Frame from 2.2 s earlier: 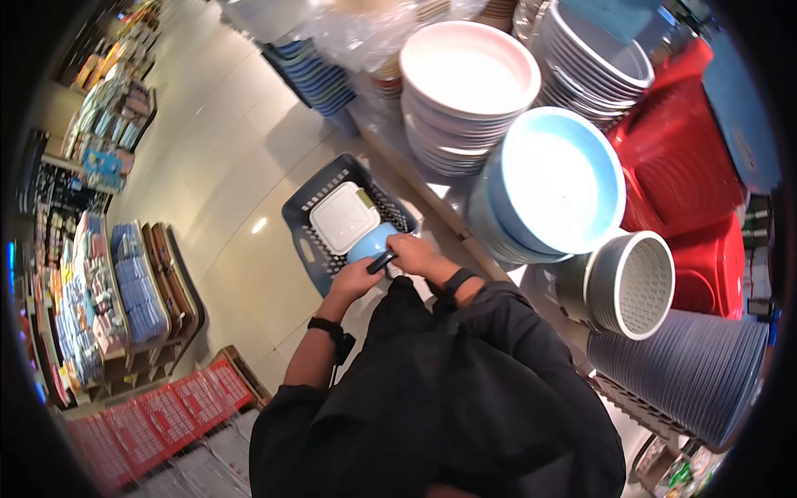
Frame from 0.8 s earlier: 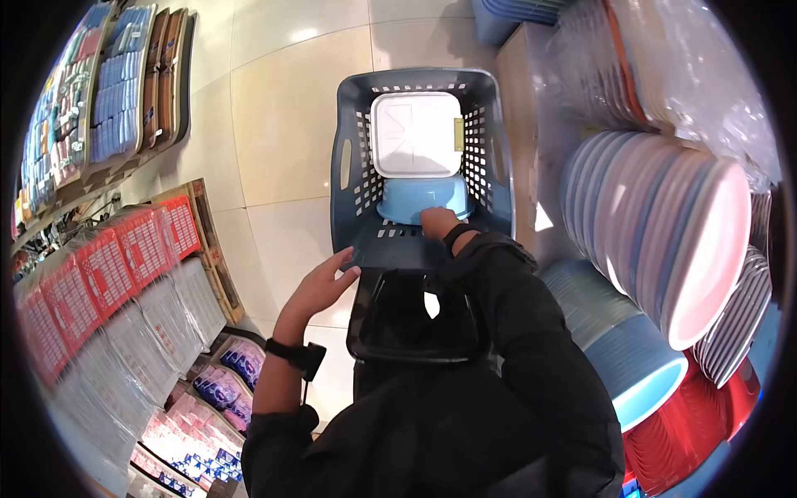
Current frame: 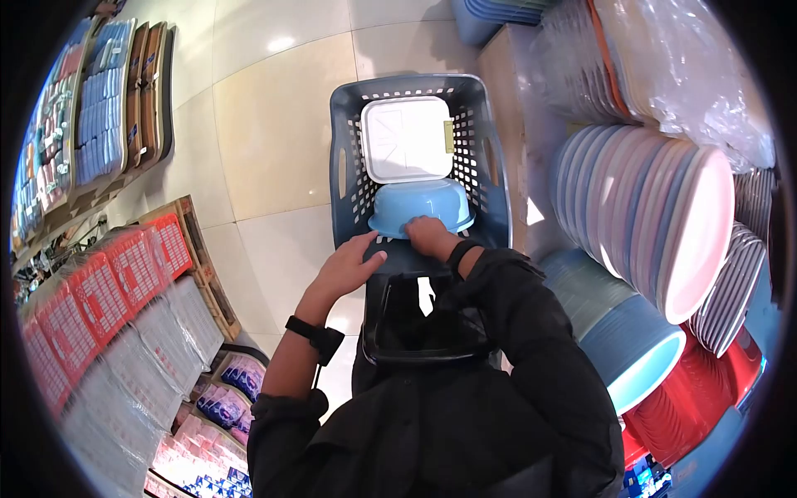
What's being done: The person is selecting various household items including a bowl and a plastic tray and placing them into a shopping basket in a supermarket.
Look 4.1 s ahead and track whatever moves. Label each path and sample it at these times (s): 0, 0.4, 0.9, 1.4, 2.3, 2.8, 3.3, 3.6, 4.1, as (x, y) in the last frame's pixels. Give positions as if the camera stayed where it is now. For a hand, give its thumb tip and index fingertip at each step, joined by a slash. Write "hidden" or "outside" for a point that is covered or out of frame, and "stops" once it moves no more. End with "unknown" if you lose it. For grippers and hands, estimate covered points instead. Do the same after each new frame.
dark gray wheeled shopping basket: (418, 177) (420, 187) (571, 473) (571, 473) (571, 473) (571, 473) (571, 473) (571, 473) (443, 308)
light blue plastic basin: (421, 209) (426, 211) (482, 274) (648, 402) (634, 381) (627, 383) (638, 397) stops
left hand: (384, 252)/(373, 231) (376, 257)/(352, 216) (369, 212)/(364, 181) (618, 395)/(629, 346) (666, 351)/(675, 330) (677, 349)/(679, 325) (663, 372)/(675, 341) (518, 390)/(531, 345) (393, 343)/(389, 322)
right hand: (416, 234)/(413, 231) (417, 242)/(416, 231) (566, 376)/(593, 378) (632, 485)/(646, 480) (619, 431)/(628, 429) (640, 426)/(645, 421) (642, 458)/(651, 450) (555, 444)/(592, 437) (437, 331)/(442, 320)

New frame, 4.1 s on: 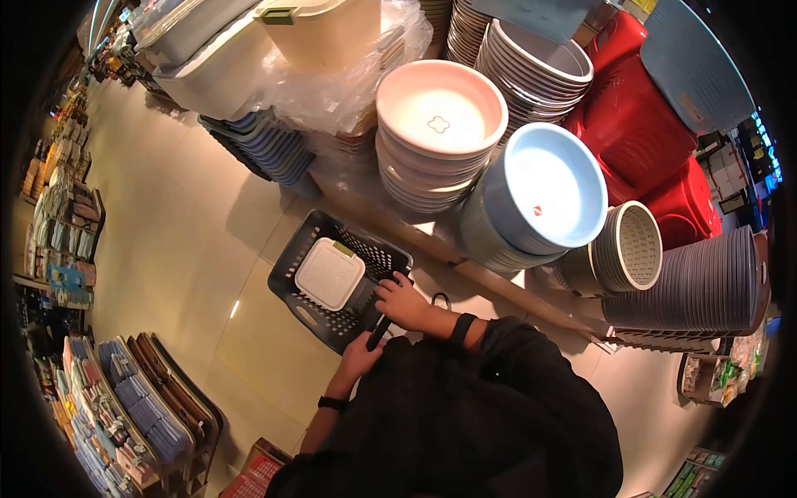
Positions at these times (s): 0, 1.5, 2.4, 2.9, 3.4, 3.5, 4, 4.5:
dark gray wheeled shopping basket: (339, 281) (249, 220) (213, 204) (190, 200) (176, 190) (169, 187) (165, 183) (158, 172)
left hand: (384, 341)/(377, 337) (291, 272)/(289, 270) (253, 251)/(251, 253) (230, 236)/(229, 237) (216, 225)/(207, 220) (208, 218)/(192, 209) (196, 215)/(194, 213) (178, 205)/(178, 205)
right hand: (389, 310)/(384, 303) (293, 238)/(292, 237) (253, 220)/(251, 218) (234, 211)/(233, 210) (214, 204)/(213, 202) (203, 196)/(200, 193) (203, 192)/(202, 189) (190, 188)/(189, 186)

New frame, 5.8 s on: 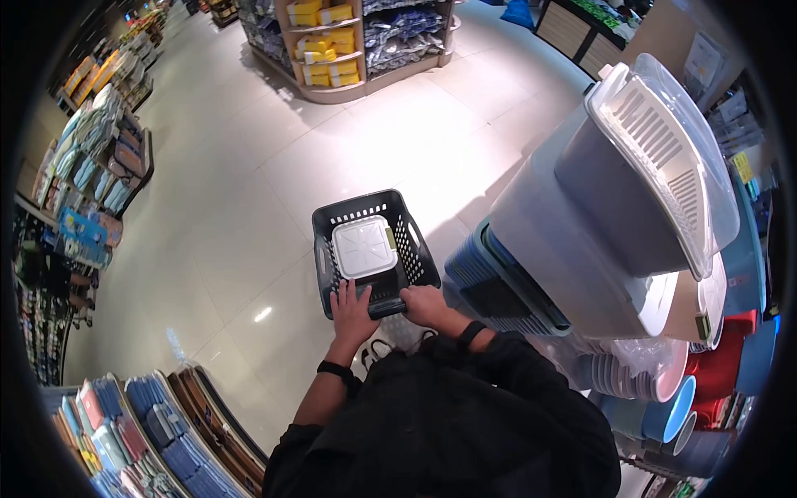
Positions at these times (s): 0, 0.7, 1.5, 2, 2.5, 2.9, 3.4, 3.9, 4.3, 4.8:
dark gray wheeled shopping basket: (372, 254) (381, 220) (399, 192) (415, 183) (422, 174) (429, 170) (443, 168) (458, 153) (465, 150) (479, 147)
left hand: (379, 313)/(368, 285) (362, 279)/(354, 250) (367, 240)/(373, 212) (372, 220)/(381, 201) (383, 206)/(388, 199) (389, 200)/(396, 195) (397, 184)/(412, 166) (424, 176)/(440, 150) (437, 171)/(451, 151) (447, 158)/(459, 139)
right hand: (405, 304)/(407, 295) (387, 289)/(382, 262) (390, 244)/(401, 208) (393, 229)/(401, 204) (400, 213)/(409, 199) (414, 205)/(422, 192) (410, 196)/(418, 188) (440, 184)/(452, 174) (449, 181)/(461, 178) (461, 167)/(472, 163)

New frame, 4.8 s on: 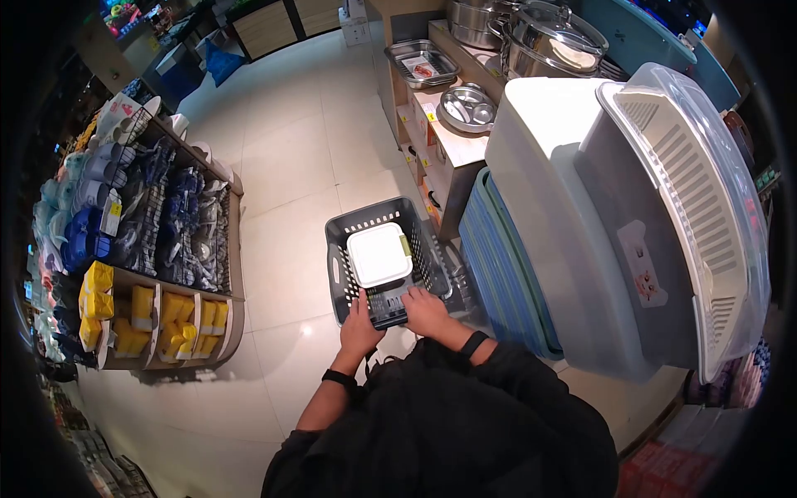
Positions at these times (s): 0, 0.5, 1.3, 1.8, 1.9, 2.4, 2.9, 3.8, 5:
dark gray wheeled shopping basket: (385, 261) (377, 231) (365, 189) (367, 164) (365, 161) (344, 147) (338, 126) (333, 98) (332, 67)
left hand: (383, 328)/(360, 287) (381, 293)/(366, 260) (373, 241)/(359, 209) (364, 218)/(358, 198) (364, 211)/(354, 184) (360, 188)/(358, 179) (353, 166)/(348, 141) (340, 132)/(334, 111) (327, 87)/(324, 87)
right hand: (405, 316)/(406, 296) (410, 282)/(410, 262) (396, 237)/(394, 212) (388, 197)/(387, 182) (386, 201)/(385, 186) (380, 176)/(379, 162) (370, 153)/(369, 137) (355, 118)/(353, 103) (331, 87)/(335, 69)

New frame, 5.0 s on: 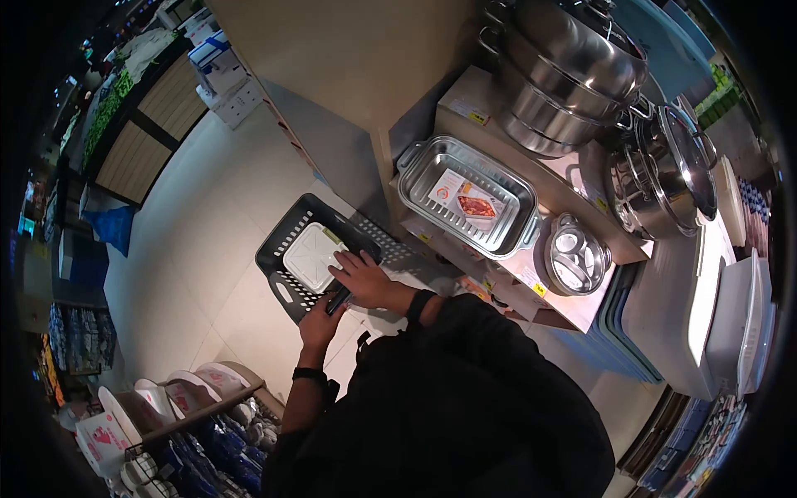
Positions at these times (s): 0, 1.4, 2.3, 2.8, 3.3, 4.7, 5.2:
dark gray wheeled shopping basket: (318, 258) (304, 239) stops
left hand: (346, 303)/(331, 294) (400, 179)/(408, 178) (460, 64)/(469, 79) (475, 62)/(497, 76) (478, 63)/(498, 79) (605, 158)/(613, 166) (582, 195)/(570, 187)
right hand: (349, 298)/(331, 265) (536, 237)/(541, 236) (602, 160)/(593, 154) (607, 144)/(591, 139) (597, 144)/(581, 138) (673, 240)/(664, 223) (646, 273)/(643, 257)

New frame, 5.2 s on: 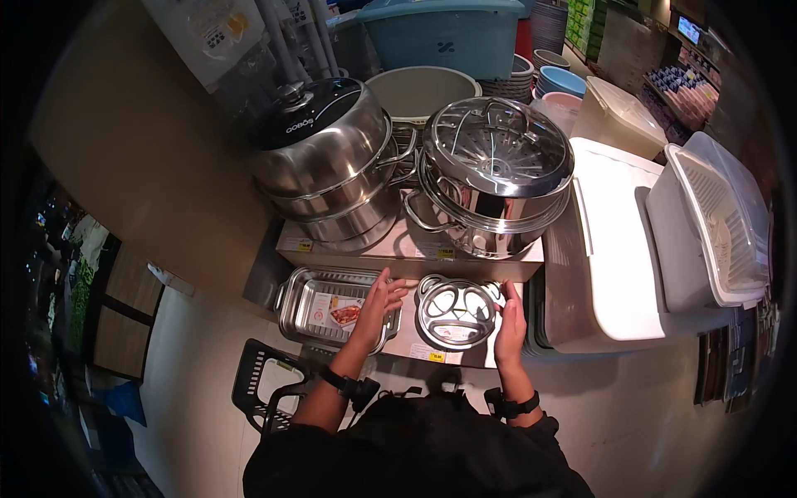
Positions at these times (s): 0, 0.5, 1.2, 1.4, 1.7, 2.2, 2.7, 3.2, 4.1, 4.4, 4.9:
dark gray wheeled shopping basket: (276, 388) (276, 388) (282, 383) (281, 384) (283, 383) (275, 375) (264, 373) (254, 370) (242, 362) (238, 357) (230, 349)
left hand: (379, 278)/(387, 267) (281, 385)/(281, 365) (279, 431)/(267, 426) (273, 432)/(265, 430) (279, 433)/(273, 427) (260, 418)/(251, 403) (244, 405)/(240, 395) (234, 397)/(207, 383) (213, 384)/(197, 369) (206, 380)/(190, 364) (193, 372)/(178, 358)
right hand: (512, 298)/(508, 279) (329, 386)/(332, 357) (283, 413)/(276, 408) (277, 409)/(267, 402) (275, 403)/(264, 397) (264, 393)/(246, 383) (247, 381)/(226, 371) (232, 374)/(211, 366) (215, 362)/(201, 352) (210, 360)/(200, 350) (198, 356)/(187, 346)

